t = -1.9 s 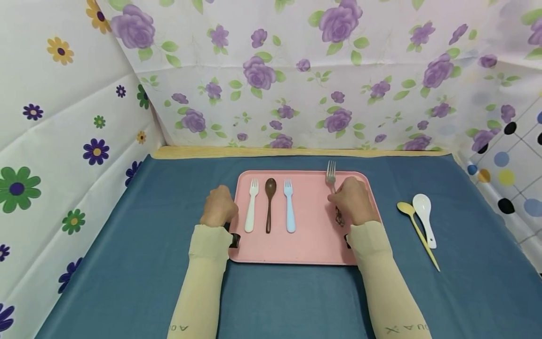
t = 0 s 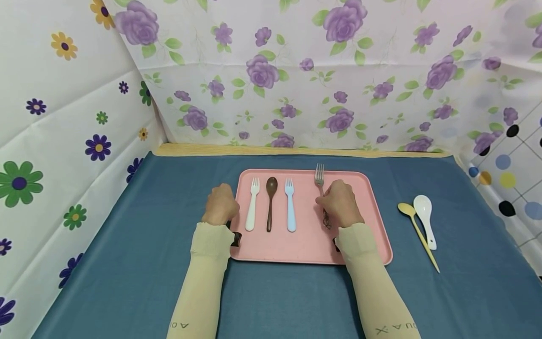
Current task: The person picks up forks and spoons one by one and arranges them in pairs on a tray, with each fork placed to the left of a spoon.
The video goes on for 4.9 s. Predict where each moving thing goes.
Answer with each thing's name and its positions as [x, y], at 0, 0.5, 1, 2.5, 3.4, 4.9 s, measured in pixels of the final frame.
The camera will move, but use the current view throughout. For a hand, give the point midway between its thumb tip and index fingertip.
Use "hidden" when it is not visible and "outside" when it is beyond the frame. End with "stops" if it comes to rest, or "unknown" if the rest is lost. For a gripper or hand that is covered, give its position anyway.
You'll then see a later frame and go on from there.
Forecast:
silver metal fork: [322, 195] [319, 195] [315, 196] [310, 197] stops
right hand: [317, 202] [315, 203] [310, 204] [305, 204] stops

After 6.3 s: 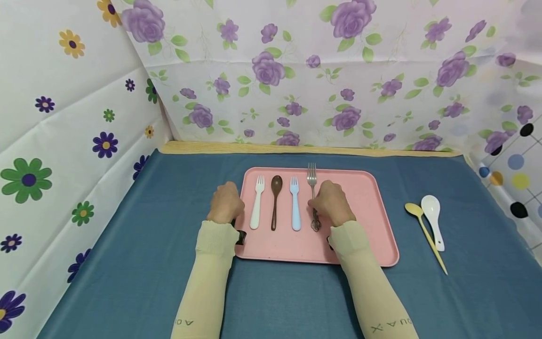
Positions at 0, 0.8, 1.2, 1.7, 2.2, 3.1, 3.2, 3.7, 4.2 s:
right hand: [309, 204] [309, 205] [309, 204] [309, 206] [314, 204] [348, 198] [350, 198] [356, 199] [336, 201]

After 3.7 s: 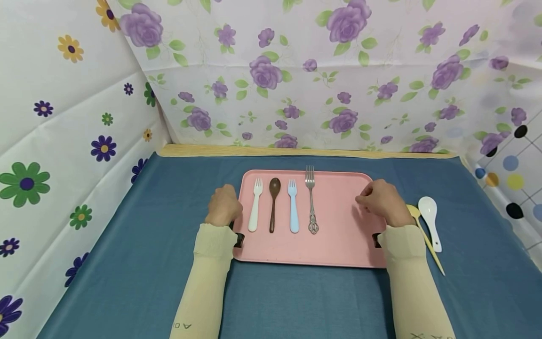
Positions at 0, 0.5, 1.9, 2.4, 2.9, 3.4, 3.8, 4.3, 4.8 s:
silver metal fork: [312, 200] [312, 200] [313, 200] [319, 199] [324, 200] [330, 201] [335, 201] stops
right hand: [353, 200] [334, 203] [310, 208] [315, 210] [321, 210] [327, 210] [331, 210] stops

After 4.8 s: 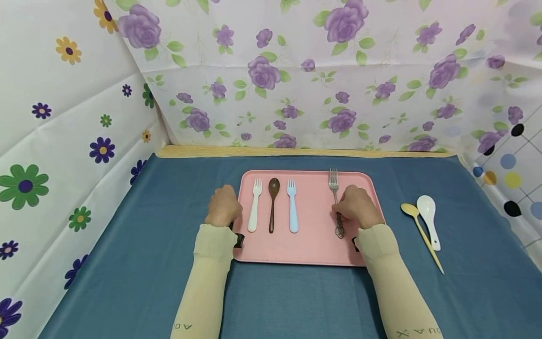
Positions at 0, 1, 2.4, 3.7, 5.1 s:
right hand: [333, 210] [352, 204] [399, 210] [415, 215] unknown

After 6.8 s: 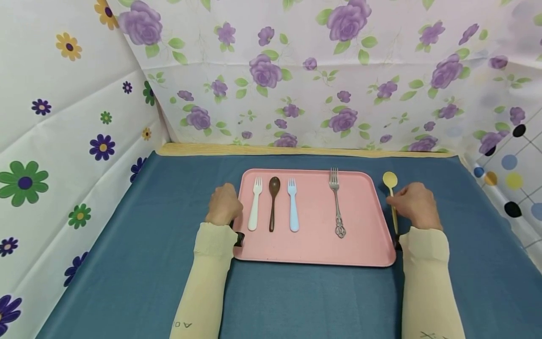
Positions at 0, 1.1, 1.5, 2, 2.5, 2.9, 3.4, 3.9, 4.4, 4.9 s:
long yellow spoon: [394, 207] [381, 205] [375, 204] [371, 202] [369, 202] [367, 201] [363, 201] [358, 202] [351, 201] [346, 201]
right hand: [384, 204] [373, 203] [368, 203] [366, 202] [363, 201] [361, 201] [357, 201] [351, 202] [345, 202] [342, 202]

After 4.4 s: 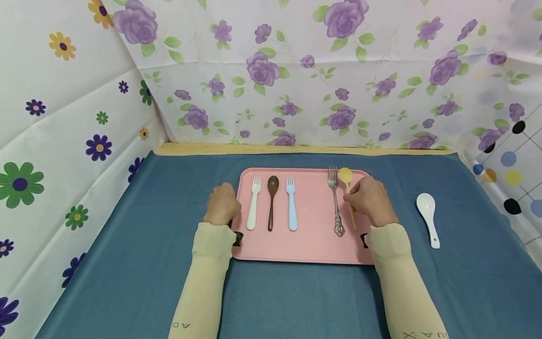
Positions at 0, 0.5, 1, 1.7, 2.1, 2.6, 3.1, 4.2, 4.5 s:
long yellow spoon: [350, 200] [345, 200] [342, 200] [334, 201] [328, 201] [323, 202] [320, 203] stops
right hand: [343, 200] [340, 200] [337, 200] [327, 200] [322, 200] [317, 202] [313, 203] [316, 205] [316, 209]

